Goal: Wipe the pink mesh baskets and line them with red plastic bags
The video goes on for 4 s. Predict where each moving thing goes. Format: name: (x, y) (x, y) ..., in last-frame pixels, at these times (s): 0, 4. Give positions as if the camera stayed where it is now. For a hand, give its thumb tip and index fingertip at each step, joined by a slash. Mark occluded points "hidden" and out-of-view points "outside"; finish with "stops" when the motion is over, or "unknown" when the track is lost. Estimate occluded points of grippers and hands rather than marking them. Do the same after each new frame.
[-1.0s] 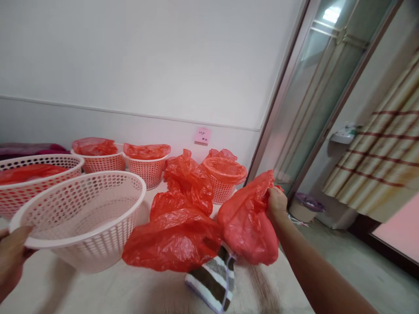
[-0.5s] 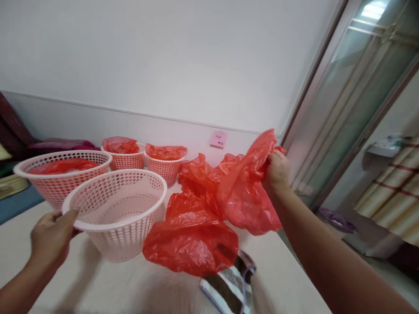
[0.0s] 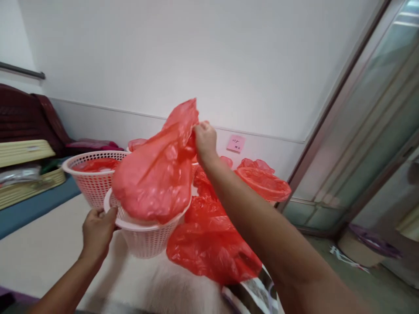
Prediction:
pale pink mesh basket: (145, 230) (163, 194)
left hand: (120, 207)/(113, 207) (202, 266)/(196, 256)
right hand: (195, 126)/(198, 132) (234, 242)/(230, 242)

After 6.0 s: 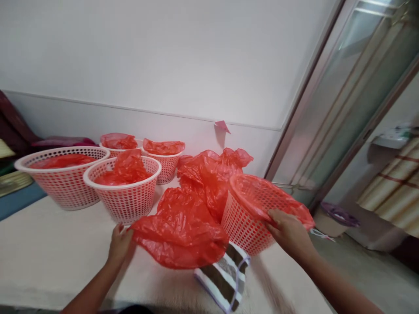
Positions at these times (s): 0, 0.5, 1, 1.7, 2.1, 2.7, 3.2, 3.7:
pink mesh basket with red liner: (259, 214) (254, 210) (252, 209) (277, 185) (215, 215) (164, 264) (173, 284) (174, 284)
right hand: (267, 222)/(271, 226) (260, 221)/(264, 224) (260, 222)/(263, 227) (283, 208)/(292, 222) (243, 255)/(241, 266) outside (239, 244)/(231, 235) (248, 249)/(248, 253)

